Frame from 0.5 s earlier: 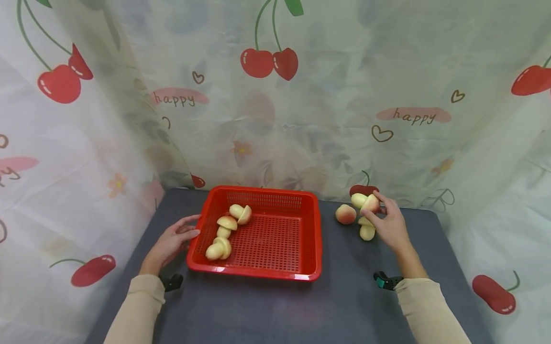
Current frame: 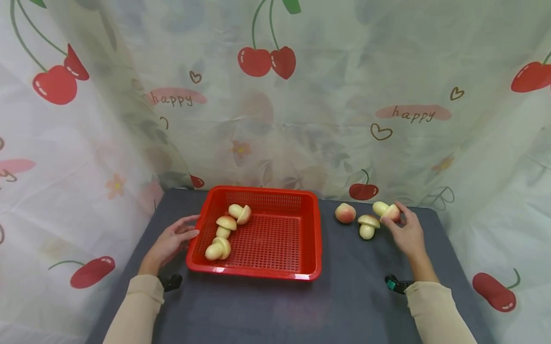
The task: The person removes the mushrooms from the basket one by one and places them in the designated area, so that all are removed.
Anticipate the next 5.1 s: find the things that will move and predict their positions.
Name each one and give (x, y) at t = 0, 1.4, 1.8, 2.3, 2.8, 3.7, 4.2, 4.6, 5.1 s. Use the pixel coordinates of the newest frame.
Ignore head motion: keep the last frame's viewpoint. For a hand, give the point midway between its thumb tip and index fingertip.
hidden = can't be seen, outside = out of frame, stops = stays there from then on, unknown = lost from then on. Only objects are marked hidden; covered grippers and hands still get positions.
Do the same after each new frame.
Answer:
toy mushroom with pink-tinted cap: (387, 211) (391, 226) stops
right hand: (387, 207) (390, 221) (386, 215) (364, 210) (339, 209) (301, 208) (280, 207) (265, 208) (254, 206)

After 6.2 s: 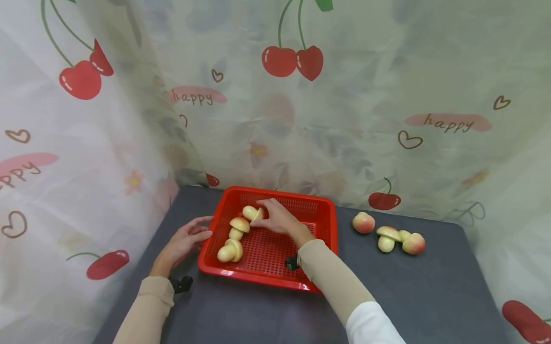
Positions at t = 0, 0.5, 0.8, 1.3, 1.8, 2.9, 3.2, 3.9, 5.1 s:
toy mushroom with pink-tinted cap: (253, 215) (253, 216) (253, 217) (256, 217) (256, 213) (294, 208) (314, 207) (357, 220) (409, 261)
right hand: (255, 212) (254, 216) (255, 217) (257, 218) (257, 213) (295, 209) (314, 206) (357, 218) (409, 255)

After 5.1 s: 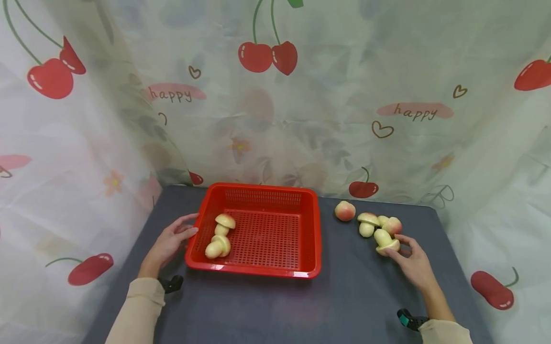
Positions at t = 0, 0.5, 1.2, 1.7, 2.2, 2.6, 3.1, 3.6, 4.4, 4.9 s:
right hand: (387, 238) (387, 240) (389, 238) (389, 236) (385, 225) (371, 217) (351, 211) unknown

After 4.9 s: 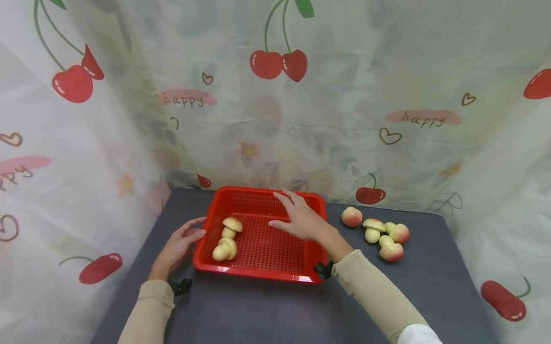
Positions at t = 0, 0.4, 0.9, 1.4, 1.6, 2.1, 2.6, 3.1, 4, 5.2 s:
toy mushroom with pink-tinted cap: (231, 227) (231, 227) (231, 227) (231, 227) (231, 227) (230, 227) (231, 228) (231, 225) (236, 213) (274, 209)
right hand: (271, 207) (257, 208) (245, 211) (237, 216) (232, 217) (230, 218) (231, 223) (233, 219) (239, 207) (277, 204)

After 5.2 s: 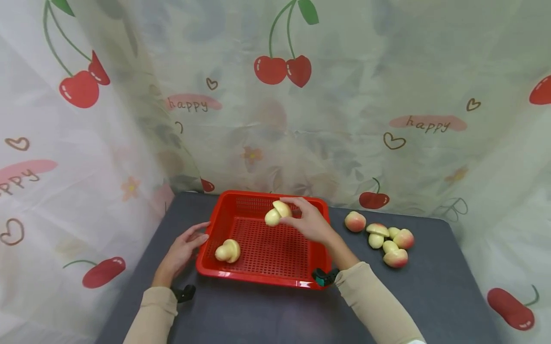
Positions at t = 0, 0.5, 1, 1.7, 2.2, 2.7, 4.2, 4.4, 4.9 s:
toy mushroom with pink-tinted cap: (277, 213) (305, 215) (331, 221) (360, 237) (360, 248) (358, 244) (354, 243) stops
right hand: (281, 208) (308, 210) (333, 216) (361, 232) (362, 242) (359, 238) (358, 238) (358, 236) (352, 230)

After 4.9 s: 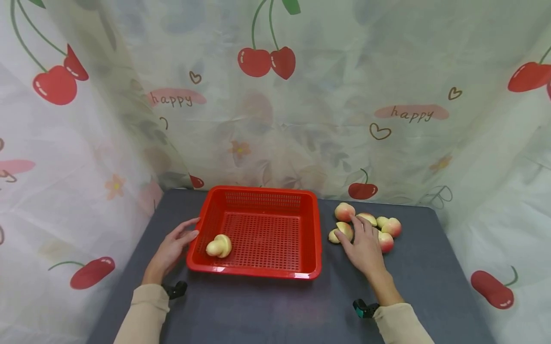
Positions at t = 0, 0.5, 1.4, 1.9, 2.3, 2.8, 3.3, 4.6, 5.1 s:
right hand: (341, 222) (321, 219) (284, 221) (263, 217) unknown

